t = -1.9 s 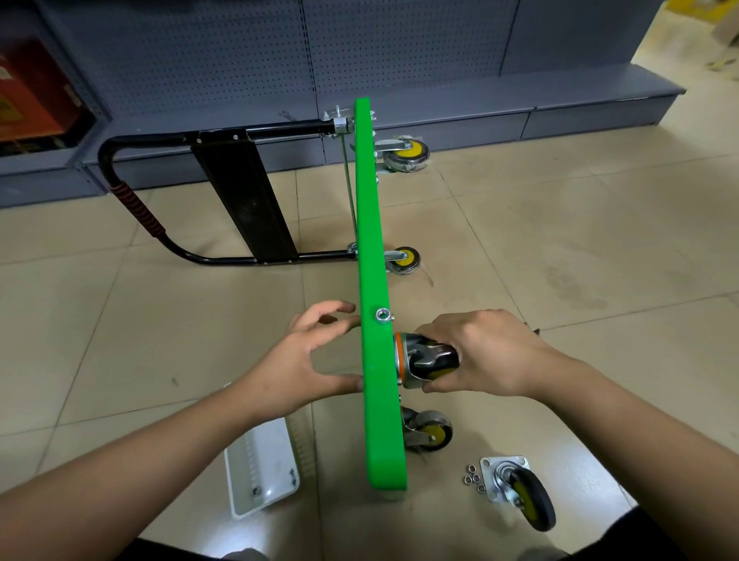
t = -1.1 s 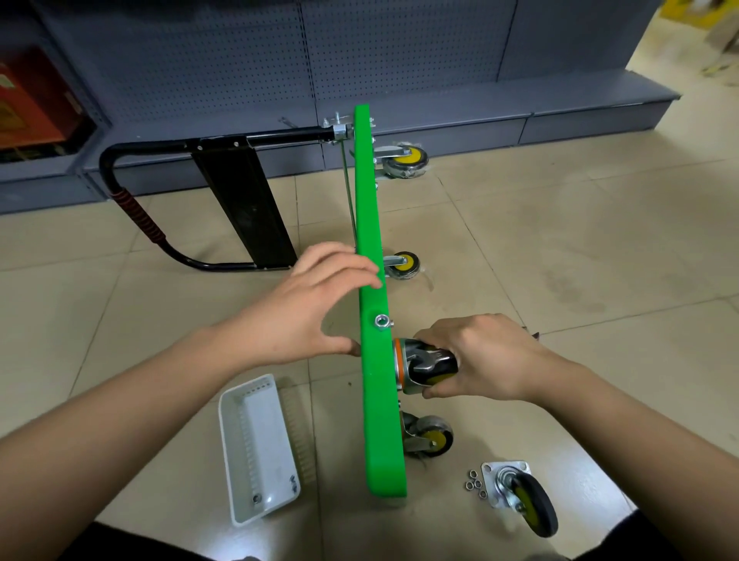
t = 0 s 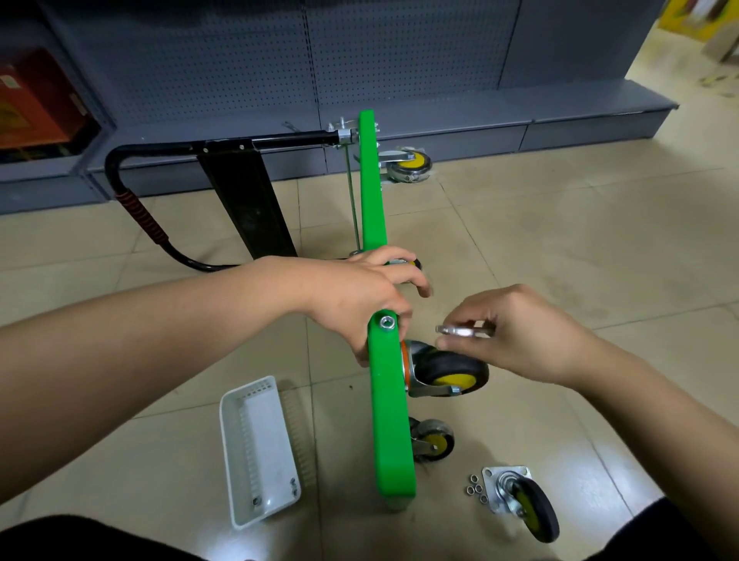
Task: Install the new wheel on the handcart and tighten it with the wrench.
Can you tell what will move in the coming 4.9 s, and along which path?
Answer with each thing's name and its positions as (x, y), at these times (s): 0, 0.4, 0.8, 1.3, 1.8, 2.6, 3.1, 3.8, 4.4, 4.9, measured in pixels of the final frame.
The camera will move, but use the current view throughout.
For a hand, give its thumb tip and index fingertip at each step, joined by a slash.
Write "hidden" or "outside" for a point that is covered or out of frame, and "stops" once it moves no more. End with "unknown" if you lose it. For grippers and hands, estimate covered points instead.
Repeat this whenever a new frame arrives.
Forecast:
caster wheel with orange ring: (445, 369) (427, 379) (418, 386) (429, 374) (431, 367) (455, 368) (425, 366) (456, 369) stops
silver open-end wrench: (468, 332) (417, 323) (410, 321) (489, 398) (470, 410) (466, 410) (459, 403) (467, 410) stops
small steel nut: (387, 323) (387, 323) (390, 323) (427, 369) (410, 385) stops
left hand: (370, 365)/(396, 340) (371, 365)/(402, 333) (372, 366)/(402, 329) (379, 365)/(401, 358) (382, 385)/(397, 367) (376, 391)/(398, 369) (376, 390)/(395, 368) (379, 388)/(396, 367) stops
right hand: (438, 343)/(444, 337) (386, 335)/(383, 311) (380, 332)/(394, 319) (434, 373)/(432, 382) (414, 391)/(411, 386) (414, 379)/(412, 401) (411, 364)/(415, 384) (411, 400)/(410, 388) (413, 394)/(411, 390) (413, 381)/(417, 405)

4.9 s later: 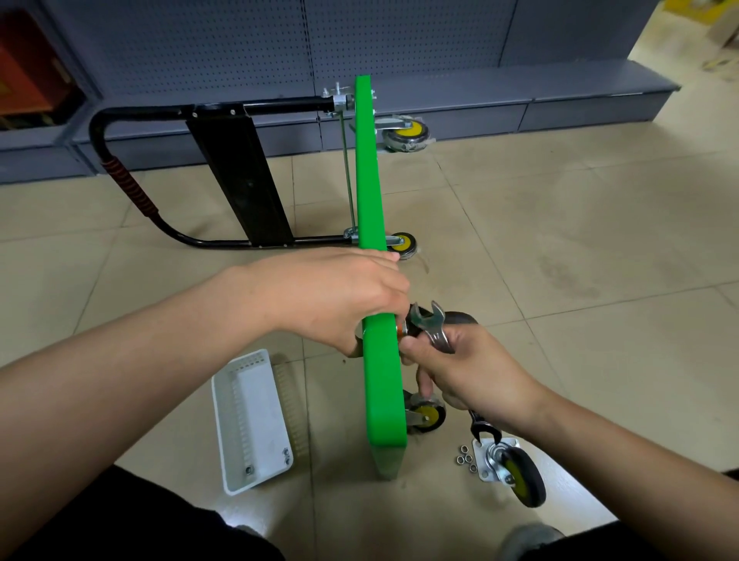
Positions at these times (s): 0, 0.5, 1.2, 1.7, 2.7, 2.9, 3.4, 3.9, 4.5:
green handcart with black handle: (373, 245) (372, 246) (372, 245) (371, 246) (372, 246) (371, 246) (372, 247) (370, 268) (370, 268)
caster wheel with orange ring: (450, 322) (449, 318) (450, 321) (450, 321) (442, 318) (448, 319) (417, 317) (429, 326) (429, 326)
silver open-end wrench: (458, 372) (459, 366) (449, 370) (443, 353) (450, 352) (446, 353) (457, 359) (419, 271) (237, 403)
left hand: (373, 348)/(395, 327) (368, 346)/(393, 326) (370, 346)/(397, 325) (373, 347)/(388, 325) (371, 345)/(392, 325) (371, 345)/(396, 326) (370, 348)/(398, 326) (311, 279)/(313, 270) (189, 391)/(193, 393)
right hand: (406, 340)/(409, 365) (406, 331)/(409, 351) (400, 338)/(417, 375) (397, 360)/(393, 350) (399, 361)/(394, 347) (394, 357)/(394, 355) (404, 347)/(406, 355) (362, 252)/(375, 264) (196, 387)/(210, 397)

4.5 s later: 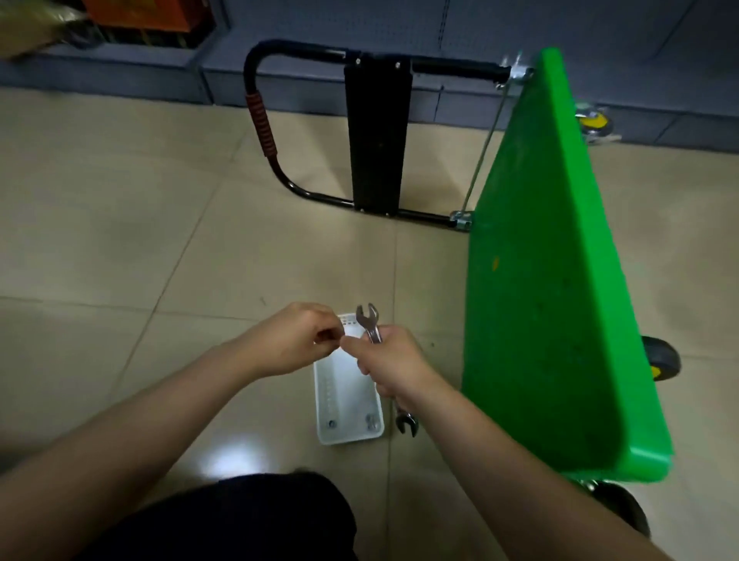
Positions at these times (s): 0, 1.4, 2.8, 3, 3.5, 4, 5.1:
green handcart with black handle: (543, 272) (543, 272) (561, 231) stops
silver open-end wrench: (387, 369) (384, 368) (657, 309) (657, 313) (663, 314) (663, 313) (657, 319)
small steel nut: (331, 423) (358, 343) (593, 292) (589, 297) (601, 287) (590, 295) (586, 296)
left hand: (329, 343)/(333, 345) (357, 347)/(357, 340) (574, 282)/(605, 267) (563, 282)/(598, 267) (566, 286)/(600, 271) (561, 288)/(597, 289) (576, 294)/(595, 289)
right hand: (345, 342)/(364, 356) (363, 345)/(362, 357) (603, 286)/(604, 288) (604, 290)/(600, 293) (605, 289)/(629, 288) (604, 290)/(607, 292) (602, 297)/(591, 298)

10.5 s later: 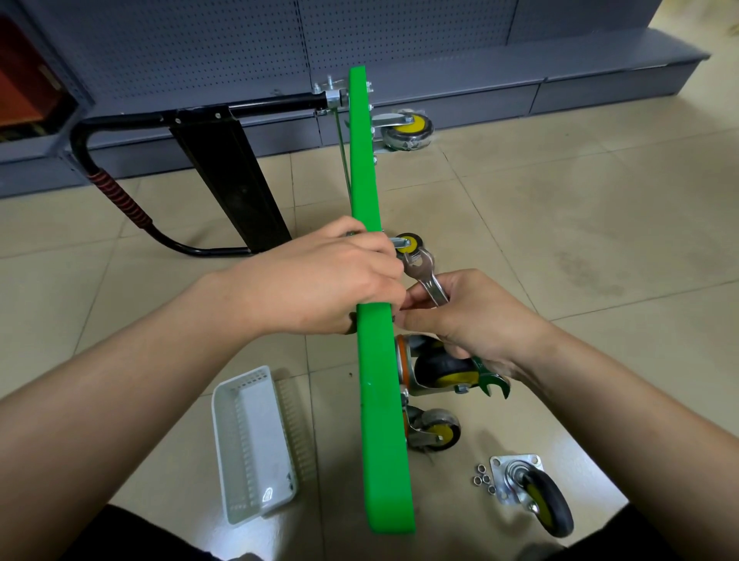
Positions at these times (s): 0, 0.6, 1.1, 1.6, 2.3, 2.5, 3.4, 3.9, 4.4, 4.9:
left hand: (364, 319)/(390, 312) (368, 320)/(391, 312) (363, 319)/(389, 310) (363, 321)/(389, 312) (361, 319)/(391, 312) (363, 319)/(394, 310) (363, 318)/(391, 311) (365, 318)/(389, 310) (358, 315)/(390, 297) (360, 313)/(389, 296)
right hand: (395, 320)/(398, 318) (397, 311)/(404, 328) (399, 315)/(406, 330) (401, 325)/(400, 325) (406, 323)/(412, 318) (412, 333)/(424, 325) (397, 322)/(405, 319) (396, 317)/(403, 320) (398, 319)/(397, 328) (397, 332)/(396, 320)

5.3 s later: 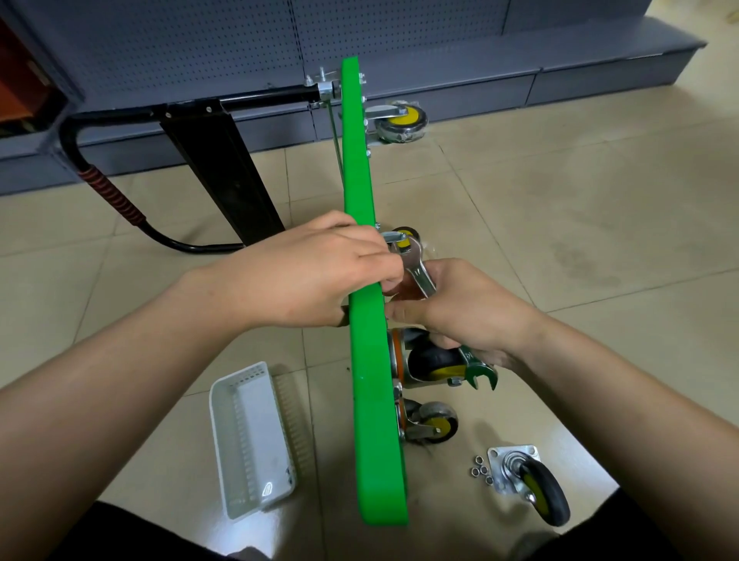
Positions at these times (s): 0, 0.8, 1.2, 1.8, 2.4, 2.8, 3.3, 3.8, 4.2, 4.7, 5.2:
silver open-end wrench: (445, 315) (446, 322) (446, 323) (444, 325) (439, 326) (442, 324) (446, 320) (448, 324) (447, 319) (440, 324) (460, 302)
left hand: (354, 308)/(383, 289) (352, 309)/(385, 290) (350, 308)/(384, 290) (354, 308)/(383, 290) (364, 311)/(385, 290) (354, 305)/(381, 291) (354, 308)/(381, 291) (352, 305)/(383, 290) (352, 309)/(383, 290) (350, 307)/(382, 288) (344, 308)/(390, 257)
right hand: (388, 310)/(391, 301) (392, 312)/(391, 312) (387, 306)/(399, 314) (390, 314)/(392, 320) (387, 291)/(399, 320) (388, 313)/(399, 328) (393, 319)/(393, 319) (388, 309)/(401, 321) (389, 318)/(391, 318) (387, 310)/(407, 319) (402, 294)/(420, 296)

